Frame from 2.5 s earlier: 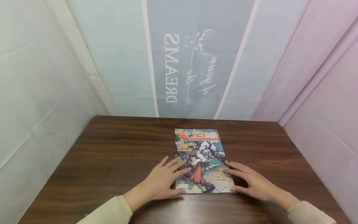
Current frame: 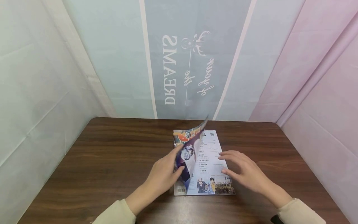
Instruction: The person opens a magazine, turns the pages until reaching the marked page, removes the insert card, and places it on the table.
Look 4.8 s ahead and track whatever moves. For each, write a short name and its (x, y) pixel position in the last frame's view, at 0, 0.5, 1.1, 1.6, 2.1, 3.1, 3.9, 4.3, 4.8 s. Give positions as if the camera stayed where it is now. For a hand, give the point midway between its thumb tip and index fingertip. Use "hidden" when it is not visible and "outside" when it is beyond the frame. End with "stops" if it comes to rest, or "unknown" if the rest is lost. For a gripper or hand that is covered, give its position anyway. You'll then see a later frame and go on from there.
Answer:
colorful illustrated magazine: (197, 161) (181, 159) (175, 160) (174, 161) (174, 162) (174, 161) stops
left hand: (187, 158) (148, 159) (126, 167) (125, 178) (127, 184) (158, 174) (191, 160) (173, 154) (141, 155)
right hand: (224, 166) (229, 182) (229, 187) (230, 187) (229, 185) (217, 161) (194, 154) (198, 151) (212, 162)

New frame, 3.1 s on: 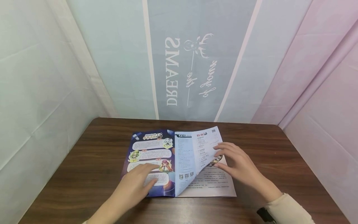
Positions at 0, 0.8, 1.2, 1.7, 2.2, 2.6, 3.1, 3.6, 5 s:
left hand: (160, 176) (192, 162) (174, 156) (143, 157) (132, 168) (129, 181) (127, 188) (127, 188) (153, 177)
right hand: (218, 164) (196, 156) (200, 154) (213, 165) (223, 177) (230, 182) (231, 184) (230, 184) (226, 177)

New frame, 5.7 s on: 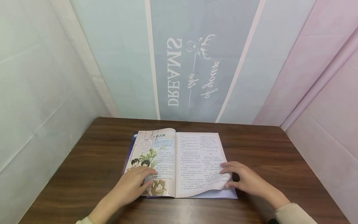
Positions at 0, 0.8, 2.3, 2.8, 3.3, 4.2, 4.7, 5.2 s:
left hand: (157, 180) (196, 170) (140, 164) (131, 181) (131, 183) unknown
right hand: (225, 183) (205, 160) (217, 173) (225, 184) (230, 188) (227, 180) (224, 168) (216, 162)

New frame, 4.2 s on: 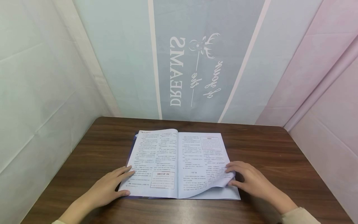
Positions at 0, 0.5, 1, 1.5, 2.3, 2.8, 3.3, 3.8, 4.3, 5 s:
right hand: (231, 181) (227, 170) (220, 163) (207, 161) (202, 160) (216, 171) (229, 183) (234, 187) (233, 189) (231, 178)

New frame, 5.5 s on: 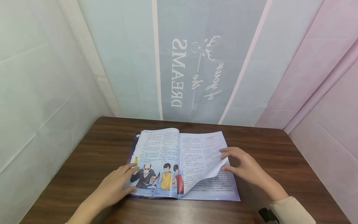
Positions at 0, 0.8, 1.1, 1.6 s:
left hand: (140, 180) (191, 167) (189, 160) (168, 155)
right hand: (226, 166) (197, 156) (193, 155) (201, 158)

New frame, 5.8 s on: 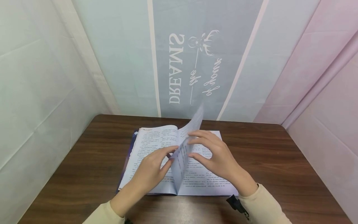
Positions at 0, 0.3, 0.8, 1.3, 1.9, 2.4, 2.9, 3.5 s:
left hand: (178, 155) (165, 154) (143, 161) (135, 172) (135, 181) (133, 180) (132, 180) (152, 175)
right hand: (190, 151) (198, 153) (212, 167) (222, 178) (231, 184) (230, 184) (226, 174) (216, 160)

